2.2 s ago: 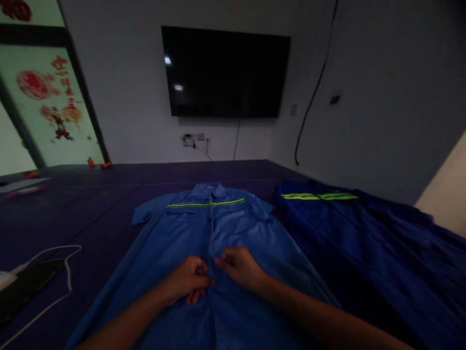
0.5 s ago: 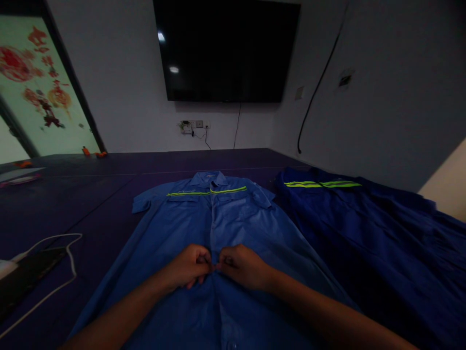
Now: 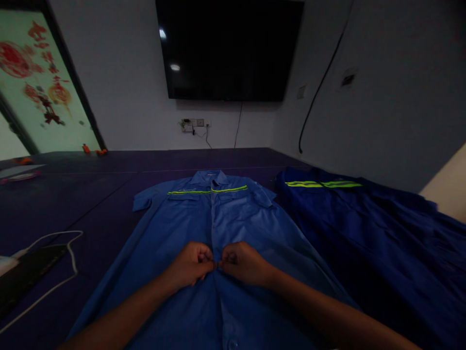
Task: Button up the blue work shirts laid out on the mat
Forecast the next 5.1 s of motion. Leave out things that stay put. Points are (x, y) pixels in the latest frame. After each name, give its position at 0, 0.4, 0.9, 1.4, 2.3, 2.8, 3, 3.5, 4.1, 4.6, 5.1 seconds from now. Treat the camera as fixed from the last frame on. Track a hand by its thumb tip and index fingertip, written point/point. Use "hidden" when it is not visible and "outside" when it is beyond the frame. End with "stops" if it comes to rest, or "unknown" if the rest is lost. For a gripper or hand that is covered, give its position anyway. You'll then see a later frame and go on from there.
left hand: (215, 266)/(211, 269) (225, 276)/(212, 272) (226, 270)/(212, 277) (222, 269)/(211, 277) (223, 268)/(212, 275) (222, 269)/(212, 277) (221, 270)/(212, 277) (220, 271)/(213, 282) (235, 287)/(217, 293) (238, 317)/(218, 324) (232, 318)/(212, 334)
right hand: (223, 267)/(223, 270) (223, 265)/(222, 271) (225, 263)/(222, 272) (227, 265)/(213, 259) (229, 266)/(219, 263) (231, 269)/(221, 266) (227, 271)/(220, 267) (229, 272)/(222, 268) (231, 248)/(225, 246) (232, 244)/(224, 241) (240, 313)/(246, 304)

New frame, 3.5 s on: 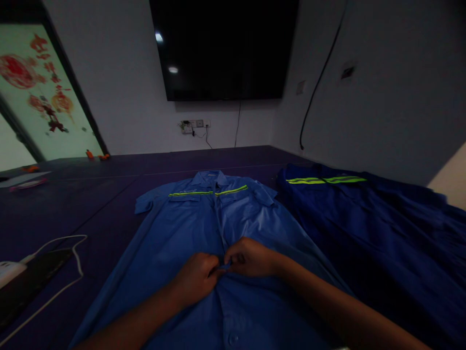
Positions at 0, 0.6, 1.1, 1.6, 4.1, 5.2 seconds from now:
left hand: (223, 271)/(216, 282) (237, 287)/(220, 293) (241, 317)/(222, 324) (235, 318)/(216, 334) (234, 329)/(221, 323) (228, 324)/(219, 321)
right hand: (232, 272)/(225, 268) (233, 248)/(227, 245) (234, 243)/(226, 241) (242, 313)/(248, 303) (245, 322)/(231, 308) unknown

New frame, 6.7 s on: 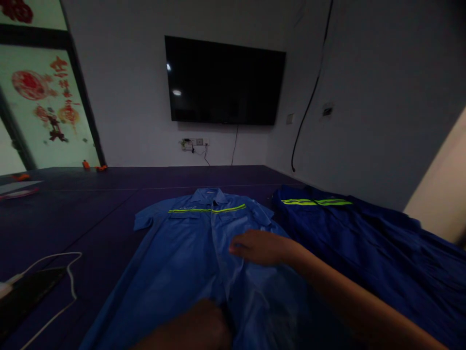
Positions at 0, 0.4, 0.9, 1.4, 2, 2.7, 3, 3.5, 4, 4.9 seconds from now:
light blue short-sleeved work shirt: (216, 255) (213, 247) (217, 247) (217, 247) (214, 245) stops
right hand: (229, 250)/(233, 255) (209, 209)/(213, 215) (217, 209)/(215, 212) (214, 213)/(209, 209) (213, 210)/(211, 208) (213, 204)/(209, 206) (214, 208)/(210, 207) stops

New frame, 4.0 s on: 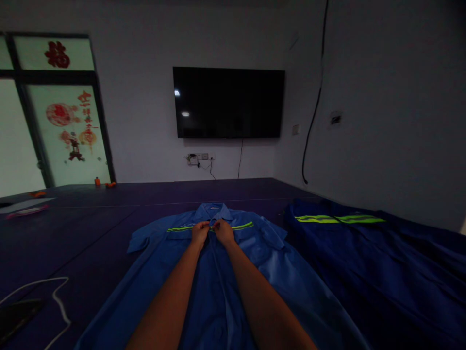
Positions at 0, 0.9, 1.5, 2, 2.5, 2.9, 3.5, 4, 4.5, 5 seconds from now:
left hand: (209, 226)/(211, 223) (209, 227)/(212, 224) (209, 225)/(211, 233) (209, 226)/(211, 232) (208, 226)/(211, 231) (209, 225)/(210, 231) (209, 225)/(211, 231) (208, 225)/(209, 226) stops

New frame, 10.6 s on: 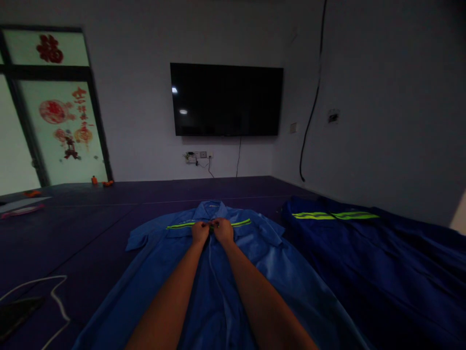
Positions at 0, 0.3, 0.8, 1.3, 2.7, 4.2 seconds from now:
left hand: (208, 224)/(209, 229) (208, 225)/(210, 231) (208, 224)/(210, 231) (209, 223)/(211, 230) (207, 222)/(213, 224) (206, 246)/(212, 243)
right hand: (215, 225)/(212, 224) (215, 225)/(212, 224) (215, 226)/(211, 225) (216, 225)/(212, 225) (216, 222)/(211, 224) (209, 242)/(215, 246)

